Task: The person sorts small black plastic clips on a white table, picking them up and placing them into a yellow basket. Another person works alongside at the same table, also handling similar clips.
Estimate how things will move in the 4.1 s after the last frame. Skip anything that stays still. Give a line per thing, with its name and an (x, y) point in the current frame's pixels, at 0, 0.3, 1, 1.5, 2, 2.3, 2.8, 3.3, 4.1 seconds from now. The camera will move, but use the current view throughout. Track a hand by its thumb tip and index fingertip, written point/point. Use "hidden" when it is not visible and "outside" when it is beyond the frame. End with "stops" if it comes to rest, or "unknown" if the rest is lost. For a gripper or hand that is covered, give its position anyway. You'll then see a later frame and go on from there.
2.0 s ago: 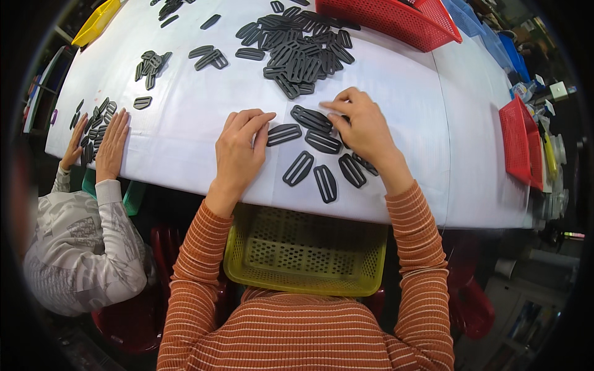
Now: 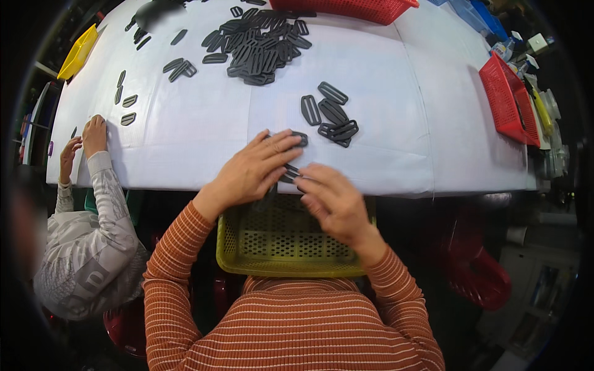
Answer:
black plastic clip: (310, 109) (310, 109) (297, 137) (290, 125) (290, 125) (290, 125) (290, 125) (290, 125) hidden
black plastic clip: (334, 134) (327, 131) (327, 132) (327, 132) (345, 140) (337, 152) (337, 152) (334, 151) hidden
black plastic clip: (333, 112) (333, 112) (327, 109) (325, 107) (314, 109) (314, 109) (314, 109) (312, 107) hidden
black plastic clip: (333, 93) (333, 93) (333, 93) (333, 93) (332, 91) (337, 95) (338, 107) (335, 100) hidden
left hand: (281, 170)/(301, 148) (296, 183)/(315, 169) (287, 139)/(291, 130) (304, 139)/(315, 123) (330, 149)/(340, 136) (320, 128)/(325, 116) (239, 120)/(247, 109) (239, 115)/(246, 107) (239, 63)/(228, 51)
right hand: (303, 194)/(301, 174) (338, 143)/(336, 125) (340, 119)/(342, 110) (331, 119)/(335, 111) (334, 98)/(337, 88) (346, 97)/(347, 94) (385, 113)/(382, 104) (315, 141)/(313, 100) (299, 137)/(297, 113)

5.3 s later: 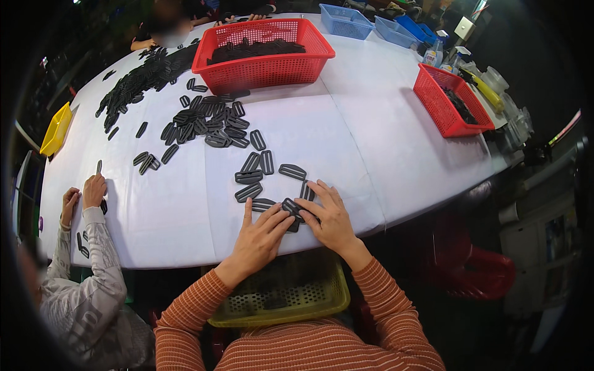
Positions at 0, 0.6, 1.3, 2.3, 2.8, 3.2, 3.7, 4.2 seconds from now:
black plastic clip: (292, 209) (285, 223) stops
black plastic clip: (264, 205) (264, 205) (266, 206) (280, 203) stops
black plastic clip: (248, 192) (248, 192) (251, 191) (249, 204) stops
black plastic clip: (267, 162) (267, 162) (267, 162) (266, 158) (264, 187) (264, 187) (275, 180) (274, 178)
black plastic clip: (257, 140) (257, 140) (257, 140) (257, 140) (261, 137) (276, 152) stops
black plastic clip: (292, 172) (292, 172) (292, 172) hidden hidden (294, 169) (298, 158) (298, 158)
black plastic clip: hidden hidden hidden hidden (306, 199) (306, 199) (306, 199) (294, 169)
left hand: (280, 232)/(290, 218) (241, 244)/(249, 233) (244, 202)/(244, 190) (243, 174)/(245, 165) (249, 173)/(250, 164) (247, 174)/(250, 165) (268, 185)/(272, 174) (263, 206)/(272, 195)
right hand: (301, 212)/(299, 199) (312, 208)/(309, 198) (272, 214)/(271, 202) (277, 167)/(276, 157) (264, 142)/(268, 136) (296, 162)/(298, 157) (311, 182)/(316, 172) (298, 171)/(297, 164)

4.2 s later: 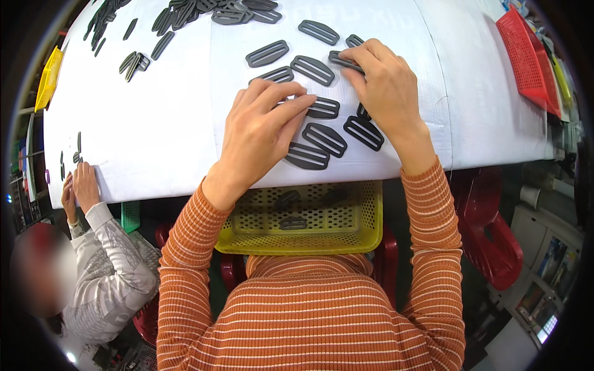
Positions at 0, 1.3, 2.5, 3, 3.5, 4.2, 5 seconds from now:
bunch of black plastic clips: hidden hidden hidden outside (257, 1) (256, 52) (297, 68)
left hand: (293, 111)/(309, 96) (274, 159)/(253, 97) (256, 220)/(271, 162) (216, 30)/(208, 14) (214, 37)/(204, 18) (270, 101)/(258, 53) (271, 115)/(278, 89)
right hand: (350, 65)/(351, 53) (359, 132)/(379, 61) (304, 240)/(294, 204) outside outside (264, 51)/(255, 44) (317, 115)/(319, 99)

